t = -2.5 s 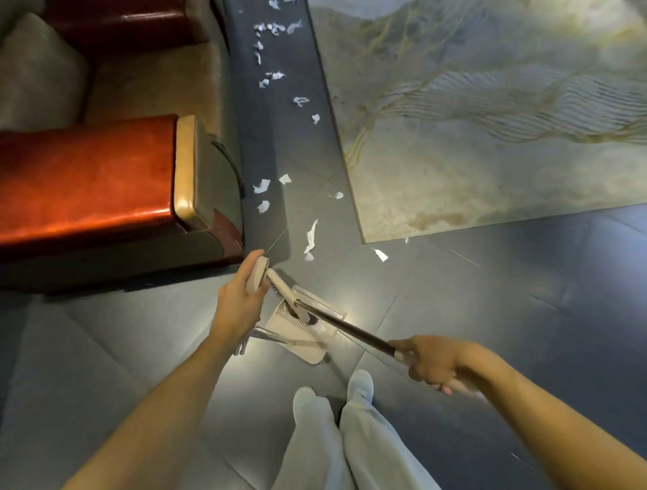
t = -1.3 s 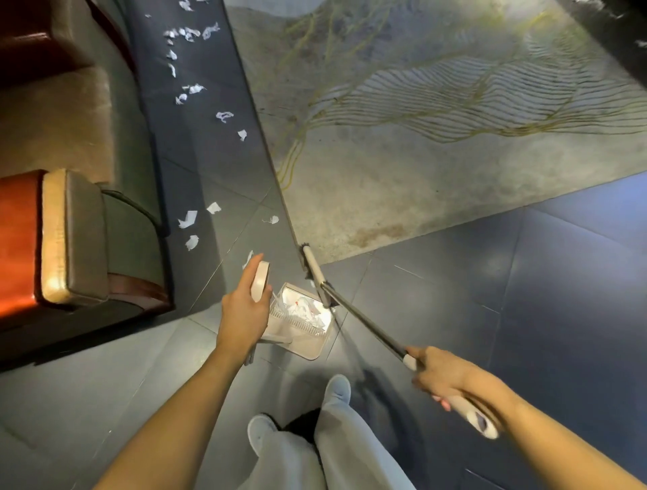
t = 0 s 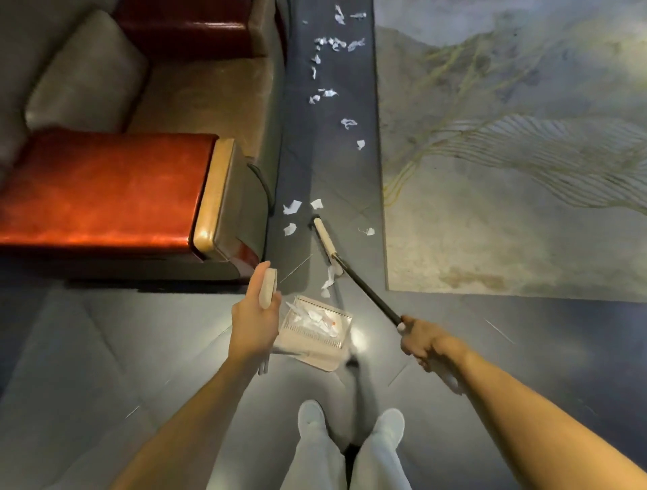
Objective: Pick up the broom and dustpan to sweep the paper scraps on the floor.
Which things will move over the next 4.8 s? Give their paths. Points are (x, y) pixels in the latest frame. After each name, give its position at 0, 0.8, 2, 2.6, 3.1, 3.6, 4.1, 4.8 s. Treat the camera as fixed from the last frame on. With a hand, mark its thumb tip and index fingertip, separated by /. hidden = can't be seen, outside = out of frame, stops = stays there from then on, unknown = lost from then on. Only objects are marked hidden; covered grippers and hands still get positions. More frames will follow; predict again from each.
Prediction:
broom with dark handle: (370, 293) (413, 213) (349, 139) (335, 159) (351, 129) (337, 147) (381, 72) (388, 27)
beige long-handled dustpan: (311, 333) (340, 243) (312, 175) (280, 161) (287, 153) (289, 148) (326, 83) (362, 18)
curled white paper scrap: (348, 123) (348, 123) (348, 123) (348, 123) (348, 123) (348, 123) (348, 123) (360, 16)
left hand: (274, 288)/(266, 260) (316, 212)/(311, 185) (270, 168)/(256, 144) (247, 140)/(237, 116) (261, 131)/(250, 105) (269, 122)/(261, 94) (302, 62)/(294, 41) outside
right hand: (413, 346)/(402, 328) (478, 257)/(453, 231) (384, 158)/(369, 155) (387, 165)/(369, 168) (394, 143)/(382, 145) (389, 153)/(373, 160) (415, 83)/(403, 90) (414, 30)/(402, 37)

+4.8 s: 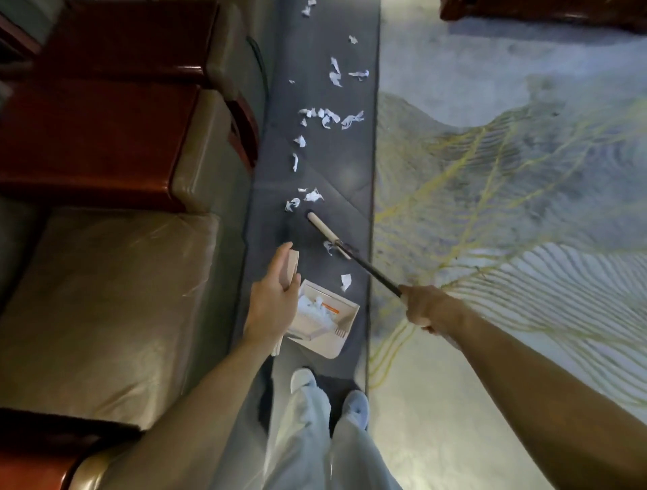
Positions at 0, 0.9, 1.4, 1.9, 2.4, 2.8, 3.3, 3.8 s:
broom with dark handle: (376, 275) (347, 158) (320, 138) (318, 86) (326, 35) (323, 43) (345, 6) outside
beige long-handled dustpan: (321, 319) (274, 187) (275, 134) (273, 98) (283, 58) (288, 29) (297, 3) outside
left hand: (295, 273)/(290, 242) (233, 153)/(220, 133) (234, 112)/(227, 92) (242, 76)/(233, 56) (251, 39)/(241, 25) (258, 15)/(248, 4) outside outside
right hand: (418, 310)/(399, 291) (385, 182)/(369, 167) (355, 147)/(342, 149) (356, 99)/(340, 97) (353, 46)/(340, 50) (359, 41)/(343, 50) (380, 10)/(366, 15) outside/(346, 8)

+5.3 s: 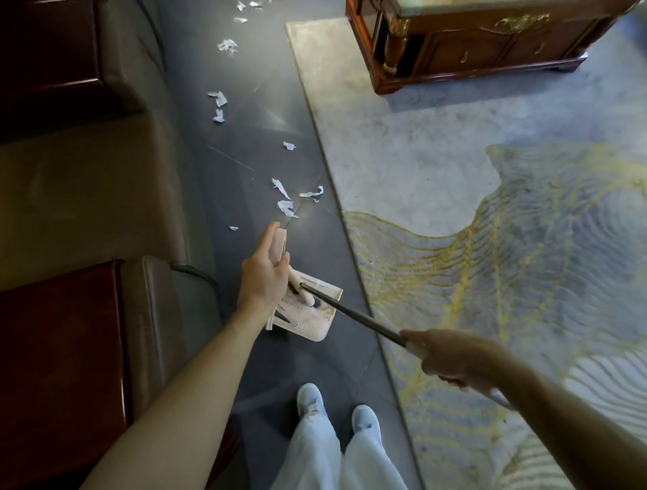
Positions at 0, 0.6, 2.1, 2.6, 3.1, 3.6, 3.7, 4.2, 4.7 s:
broom with dark handle: (364, 319) (444, 284) (449, 293) (432, 302) (432, 288) (423, 317) (424, 311) (404, 270) (354, 161)
beige long-handled dustpan: (305, 308) (341, 307) (367, 290) (364, 290) (365, 292) (362, 297) (359, 298) (313, 282) (293, 237)
left hand: (283, 252)/(277, 225) (317, 267)/(313, 236) (340, 244)/(337, 216) (336, 241)/(334, 213) (339, 244)/(336, 214) (337, 246)/(334, 218) (335, 248)/(331, 219) (275, 238)/(261, 211) (256, 207)/(242, 184)
right hand: (429, 359)/(401, 333) (499, 337)/(473, 306) (510, 340)/(481, 303) (480, 346)/(455, 314) (484, 335)/(459, 297) (497, 369)/(459, 332) (496, 362)/(458, 322) (477, 312)/(437, 277) (398, 186)/(380, 175)

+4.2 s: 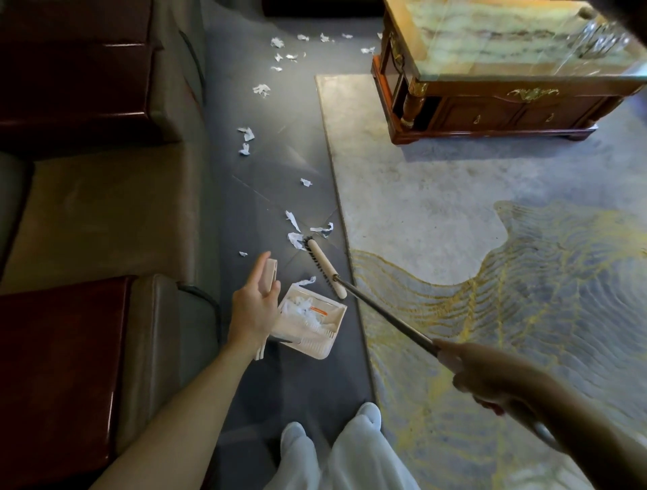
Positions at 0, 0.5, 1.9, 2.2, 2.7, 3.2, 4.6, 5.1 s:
broom with dark handle: (394, 320) (359, 211) (373, 224) (355, 260) (342, 234) (271, 210) (273, 266) (291, 326)
beige long-handled dustpan: (307, 321) (294, 275) (303, 244) (301, 251) (275, 252) (239, 263) (217, 319) (234, 350)
curled white paper scrap: (322, 229) (322, 229) (323, 272) hidden hidden hidden hidden hidden
left hand: (277, 276)/(267, 249) (264, 244)/(254, 221) (272, 219)/(260, 198) (277, 217)/(266, 196) (242, 233)/(226, 211) (200, 259)/(180, 243) (174, 313)/(155, 292) (178, 326)/(161, 302)
right hand: (460, 372)/(426, 330) (397, 239)/(381, 226) (427, 248)/(409, 231) (408, 282)/(385, 266) (403, 248)/(374, 231) (302, 225)/(295, 220) (313, 281)/(304, 276) (340, 340)/(324, 329)

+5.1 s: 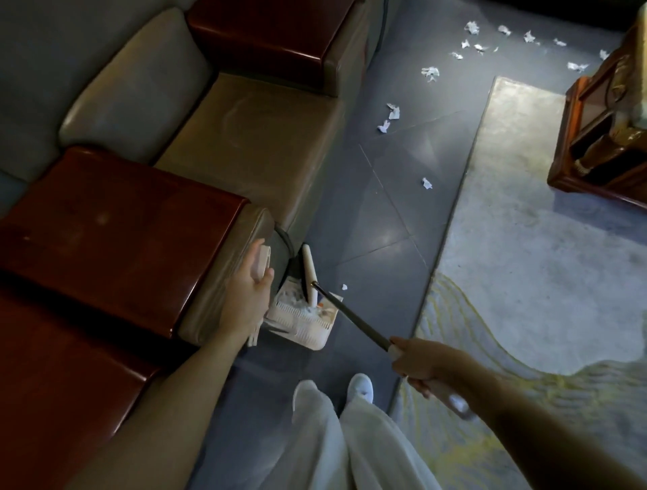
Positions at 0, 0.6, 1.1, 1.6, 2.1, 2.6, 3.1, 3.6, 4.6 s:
broom with dark handle: (359, 322) (375, 346) (344, 388) (476, 247) (530, 118) (508, 112) (549, 68) (554, 29) (480, 2)
beige long-handled dustpan: (302, 315) (276, 391) (288, 377) (404, 227) (476, 117) (483, 94) (504, 66) (513, 33) outside
folded white paper scrap: (393, 111) (393, 111) (393, 111) (393, 111) (393, 111) (393, 111) (393, 111) (393, 111) outside
left hand: (270, 268)/(266, 240) (246, 352)/(243, 317) (271, 322)/(270, 287) (377, 184)/(375, 157) (456, 75)/(452, 55) (475, 63)/(474, 45) (490, 35)/(490, 18) (493, 4)/outside outside
right hand: (401, 366)/(388, 344) (411, 411)/(401, 383) (408, 467)/(389, 429) (524, 300)/(502, 277) (553, 149)/(543, 148) (535, 132)/(522, 133) (590, 85)/(568, 83) (578, 46)/(564, 51) (495, 14)/(490, 19)

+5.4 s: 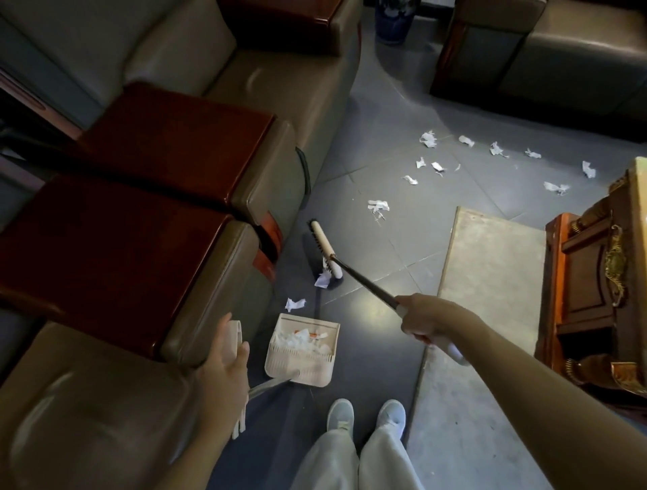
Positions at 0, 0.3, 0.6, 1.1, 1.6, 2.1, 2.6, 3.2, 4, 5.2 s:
broom with dark handle: (372, 287) (353, 293) (359, 327) (423, 230) (454, 132) (430, 150) (424, 146) (422, 123) (418, 117) (503, 69)
beige long-handled dustpan: (301, 350) (298, 337) (299, 324) (350, 241) (402, 150) (392, 127) (375, 137) (367, 131) (370, 114) (447, 64)
shredded white paper wad: (378, 207) (378, 207) (378, 207) (378, 207) (378, 207) (373, 209) (368, 210) (355, 217) hidden hidden
left hand: (244, 343)/(232, 315) (245, 312)/(236, 286) (259, 284)/(252, 257) (316, 204)/(312, 178) (368, 116)/(367, 98) (353, 110)/(356, 88) (349, 119)/(347, 102) (346, 100)/(345, 85) (349, 88)/(352, 73) (420, 43)/(426, 26)
right hand: (407, 327)/(397, 305) (380, 329)/(375, 316) (406, 363)/(390, 338) (469, 265)/(453, 257) (477, 152)/(468, 153) (459, 170)/(447, 163) (447, 164)/(436, 161) (453, 140)/(439, 139) (447, 138)/(434, 133) (525, 86)/(511, 85)

